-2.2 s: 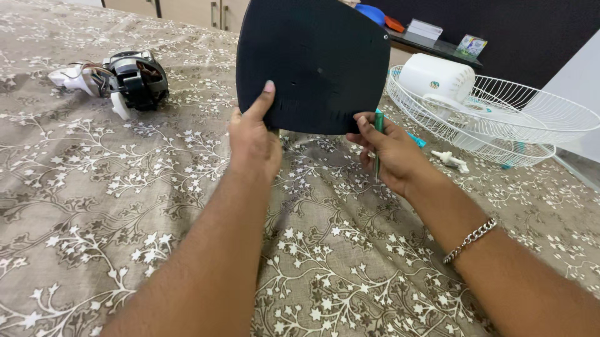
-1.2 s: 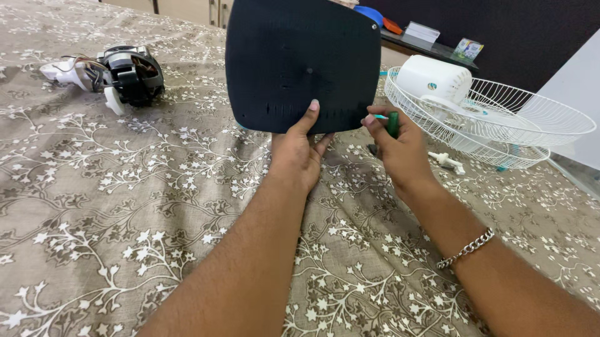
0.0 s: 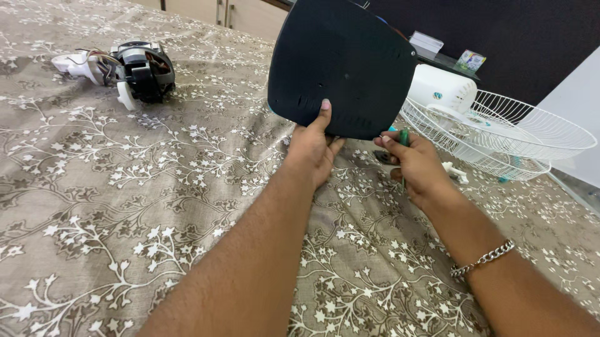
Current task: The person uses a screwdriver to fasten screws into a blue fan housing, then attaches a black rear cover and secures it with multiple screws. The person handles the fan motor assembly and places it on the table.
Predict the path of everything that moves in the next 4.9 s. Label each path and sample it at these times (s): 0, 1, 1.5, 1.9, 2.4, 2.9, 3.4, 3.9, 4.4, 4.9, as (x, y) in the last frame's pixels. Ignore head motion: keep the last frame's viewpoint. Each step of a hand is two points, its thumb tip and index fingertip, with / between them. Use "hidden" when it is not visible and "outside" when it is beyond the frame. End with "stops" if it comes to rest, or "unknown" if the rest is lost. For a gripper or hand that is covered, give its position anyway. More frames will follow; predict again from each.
green-handled screwdriver: (403, 150) (399, 137) (403, 140) (404, 137) (404, 139) (402, 138) (426, 103) (426, 113) (423, 115) (420, 115)
left hand: (326, 102)/(325, 103) (327, 101)/(323, 102) (325, 100)/(319, 103) (329, 100)/(323, 106) (330, 103)/(324, 105) (331, 101)/(323, 105) (325, 99)/(312, 102) (325, 97)/(307, 100) stops
right hand: (385, 138)/(382, 138) (383, 133)/(380, 135) (381, 133)/(382, 126) (380, 132)/(385, 134) (379, 135)/(384, 132) (379, 132)/(386, 135) (433, 102)/(426, 109) (419, 110)/(424, 109) (417, 110)/(422, 110) (412, 113)/(419, 111)

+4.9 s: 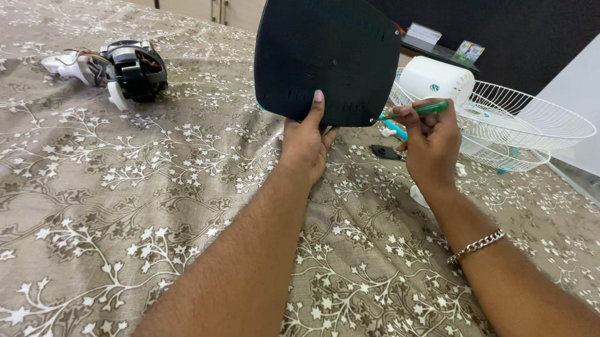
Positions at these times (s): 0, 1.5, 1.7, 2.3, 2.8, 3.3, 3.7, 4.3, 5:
green-handled screwdriver: (415, 111) (400, 116) (394, 117) (395, 122) (393, 124) (393, 123) (389, 119) (395, 117) (401, 123)
left hand: (319, 95)/(303, 96) (317, 93)/(305, 97) (304, 90)/(298, 93) (301, 86)/(300, 93) (308, 87)/(302, 91) stops
right hand: (407, 109)/(414, 108) (399, 120)/(413, 89) (394, 119)/(403, 93) (386, 124)/(396, 103) (380, 127)/(386, 108) (377, 126)/(386, 110) (387, 122)/(390, 102) (393, 123)/(402, 102) (386, 122)/(409, 110)

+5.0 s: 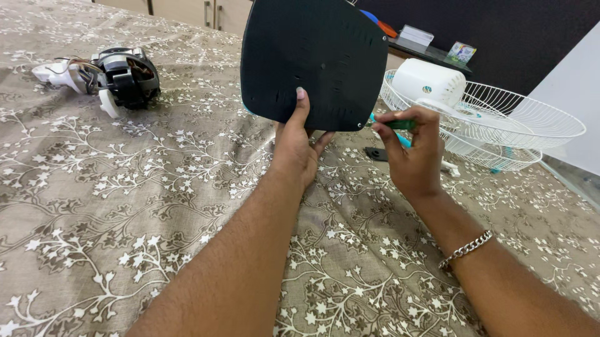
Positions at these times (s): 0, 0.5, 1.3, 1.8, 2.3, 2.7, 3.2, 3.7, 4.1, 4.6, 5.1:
black and blue fan base: (314, 62) (333, 65) (349, 68) (347, 67) (342, 67) (347, 69) (349, 71) (355, 92) (352, 91) (335, 69) (326, 62)
green-handled screwdriver: (394, 124) (416, 125) (443, 147) (434, 163) (423, 147) (415, 159) (401, 159) (386, 161) (377, 162) (365, 150) (364, 143)
small silver screw: (359, 124) (380, 128) (399, 121) (397, 120) (397, 115) (397, 119) (398, 122) (388, 135) (380, 145) (398, 95) (397, 62)
left hand: (301, 89)/(296, 96) (320, 95)/(315, 102) (303, 91)/(295, 101) (299, 92)/(288, 104) (295, 93)/(291, 103) (301, 95)/(289, 107) (301, 93)/(295, 108) (316, 96)/(304, 110) (317, 96)/(296, 96) (291, 91)/(283, 100) (301, 100)/(288, 105)
right hand: (379, 124)/(401, 112) (405, 110)/(406, 118) (414, 154)/(427, 164) (413, 179)/(419, 180) (404, 155)/(411, 160) (392, 176)/(397, 176) (386, 174)/(386, 172) (371, 176)/(373, 172) (372, 173)/(371, 165) (351, 161)/(349, 151) (343, 145)/(346, 139)

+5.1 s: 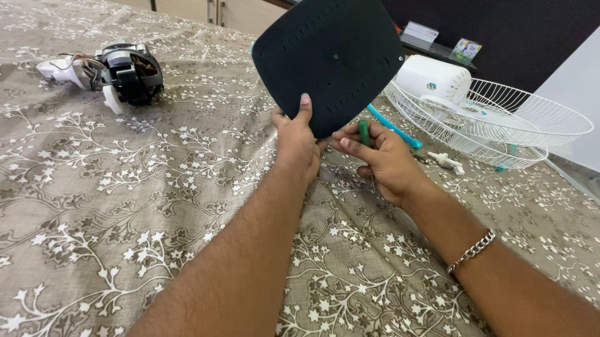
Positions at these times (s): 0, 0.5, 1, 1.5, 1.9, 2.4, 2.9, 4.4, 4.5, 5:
black and blue fan base: (328, 58) (340, 63) (344, 67) (343, 65) (345, 64) (344, 64) (339, 64) stops
green-handled screwdriver: (366, 140) (360, 134) (359, 138) (360, 137) (353, 136) (353, 139) (376, 106) (363, 125) (364, 124) (352, 128)
small silver screw: (400, 58) (406, 76) (407, 84) (406, 80) (408, 81) (408, 82) (405, 75) (402, 80) stops
left hand: (302, 97)/(290, 102) (314, 99)/(298, 105) stops
right hand: (345, 142)/(348, 136) (340, 134)/(343, 133) (335, 138)/(350, 139) (332, 138)/(332, 129) (329, 142)/(338, 136) (329, 134)/(337, 135) (383, 107)/(374, 105) (356, 128)/(362, 119) (355, 129)/(362, 119) (348, 135)/(358, 102)

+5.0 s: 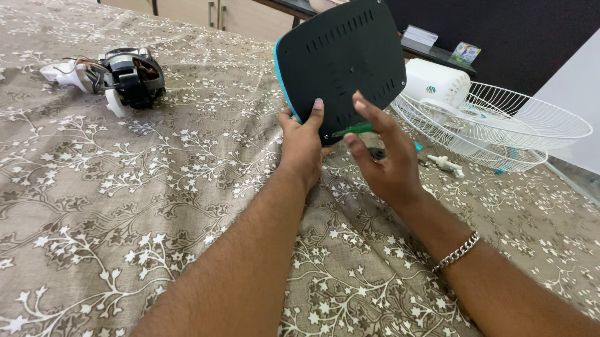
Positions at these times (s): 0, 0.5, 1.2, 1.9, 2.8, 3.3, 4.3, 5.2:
green-handled screwdriver: (354, 130) (353, 134) (346, 136) (348, 131) (348, 132) (348, 133) (341, 136) (419, 105)
small silver screw: (403, 82) (403, 82) (402, 83) (403, 83) (402, 84) (400, 83) (399, 85) (396, 94)
right hand: (350, 137)/(360, 104) (357, 142)/(359, 110) (340, 140)/(341, 120) (354, 140)/(356, 115) (354, 138)/(352, 110) (349, 141)/(350, 116) (344, 141)/(347, 126) (408, 102)/(397, 109)

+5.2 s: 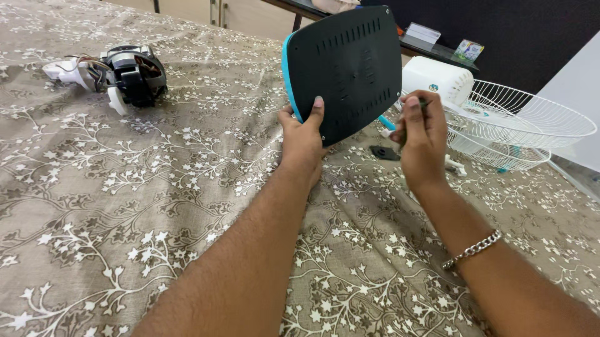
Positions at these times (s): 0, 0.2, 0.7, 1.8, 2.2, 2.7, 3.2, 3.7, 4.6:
black and blue fan base: (344, 73) (345, 77) (349, 84) (354, 95) stops
green-handled screwdriver: (421, 105) (435, 125) (418, 163) (407, 143) (376, 117) (357, 96) (350, 84) (361, 87) (388, 58)
small silver screw: (324, 138) hidden hidden (309, 144) stops
small silver screw: hidden hidden hidden hidden (342, 106) (330, 68) (320, 54) stops
left hand: (319, 99)/(301, 103) (318, 103)/(302, 106) (323, 102)/(304, 102) (320, 105)/(299, 101) (323, 56)/(295, 15) (315, 64)/(307, 35) (313, 72)/(314, 32) (321, 71)/(312, 32) (334, 62)/(325, 29)
right hand: (410, 101)/(399, 109) (410, 120)/(414, 129) (396, 175)/(397, 174) (383, 147)/(383, 145) (353, 108)/(344, 103) (338, 70)/(333, 70) (327, 56)/(323, 58) (340, 47)/(336, 58) (397, 55)/(397, 49)

